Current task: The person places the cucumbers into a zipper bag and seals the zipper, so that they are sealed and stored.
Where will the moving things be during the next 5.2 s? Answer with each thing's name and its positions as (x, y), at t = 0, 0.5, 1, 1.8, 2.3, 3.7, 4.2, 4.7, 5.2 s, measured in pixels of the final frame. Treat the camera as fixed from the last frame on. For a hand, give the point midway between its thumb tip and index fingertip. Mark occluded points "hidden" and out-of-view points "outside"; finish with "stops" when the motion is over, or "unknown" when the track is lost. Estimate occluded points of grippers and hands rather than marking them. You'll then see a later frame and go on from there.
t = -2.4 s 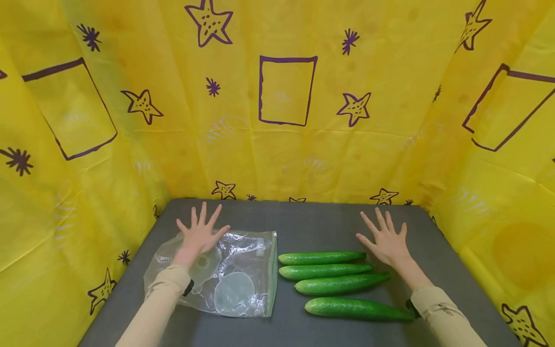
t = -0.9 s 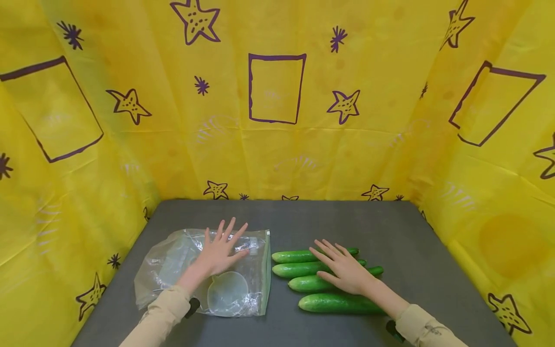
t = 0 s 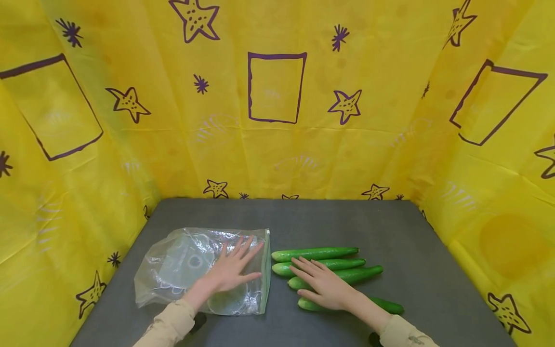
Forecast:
left hand: (258, 260) (260, 274) (260, 278) (261, 282) (260, 283) (236, 256) (242, 258) (245, 260) (245, 262)
right hand: (291, 283) (277, 290) (267, 295) (265, 286) (264, 286) (263, 287) (263, 287) (267, 281) (305, 261)

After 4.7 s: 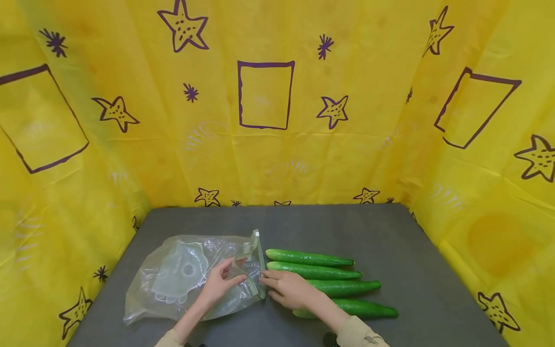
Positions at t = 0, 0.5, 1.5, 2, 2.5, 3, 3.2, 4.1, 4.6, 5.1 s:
green cucumber: (310, 258) (310, 258) (310, 258) (310, 258) (308, 259) (310, 259) (309, 258) (307, 252) (303, 261) (299, 265)
right hand: (261, 289) (299, 267) (345, 254) (339, 258) (338, 263) (341, 257) (341, 256) (343, 253) (338, 258) (335, 262)

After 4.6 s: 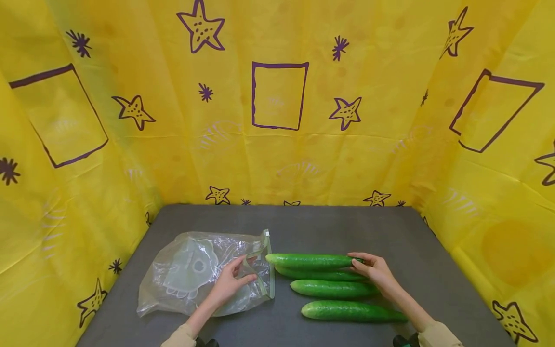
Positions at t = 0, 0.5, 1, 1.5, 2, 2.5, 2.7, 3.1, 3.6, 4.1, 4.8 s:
green cucumber: (312, 261) (308, 266) (302, 272) (295, 276) (287, 280) (277, 282) (275, 282) (269, 282) (259, 282) (250, 283) (234, 286)
right hand: (348, 260) (345, 263) (336, 267) (328, 270) (318, 274) (307, 278) (307, 278) (300, 278) (292, 280) (282, 281) (266, 286)

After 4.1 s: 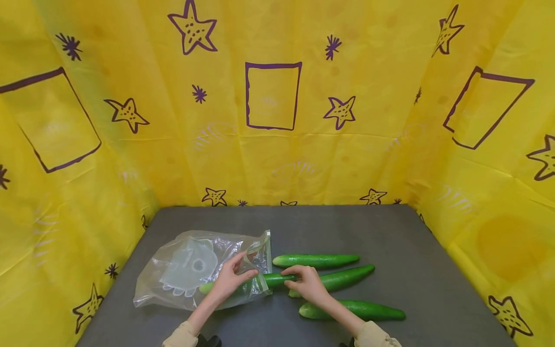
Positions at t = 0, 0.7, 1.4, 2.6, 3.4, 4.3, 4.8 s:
green cucumber: (247, 284) (231, 287) (220, 291) stops
right hand: (279, 282) (264, 287) (258, 290) (260, 290) (259, 291) (271, 285) (288, 275)

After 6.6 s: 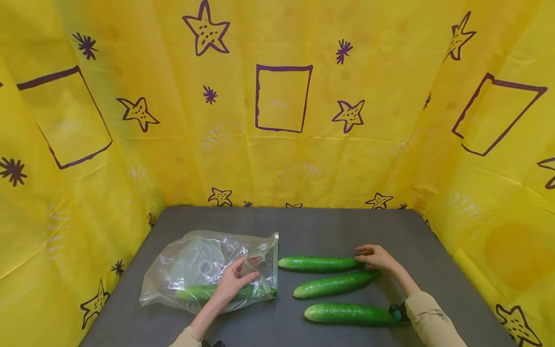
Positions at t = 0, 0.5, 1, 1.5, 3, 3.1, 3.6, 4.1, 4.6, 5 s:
green cucumber: (321, 264) (321, 264) (321, 263) (321, 262) (322, 259) (322, 259) (322, 254) (323, 251) (321, 252) (318, 257)

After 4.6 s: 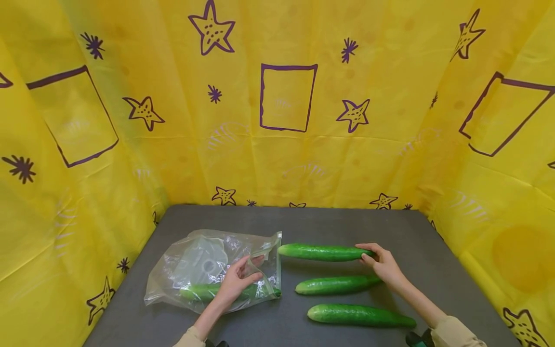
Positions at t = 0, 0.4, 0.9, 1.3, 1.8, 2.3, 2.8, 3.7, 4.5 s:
green cucumber: (325, 253) (322, 257) (316, 263) (310, 267) (302, 271) (294, 276) (287, 277) (269, 276) (255, 274)
right hand: (358, 253) (355, 257) (348, 262) (341, 265) (333, 268) (327, 270) (317, 273) (298, 275) (283, 274)

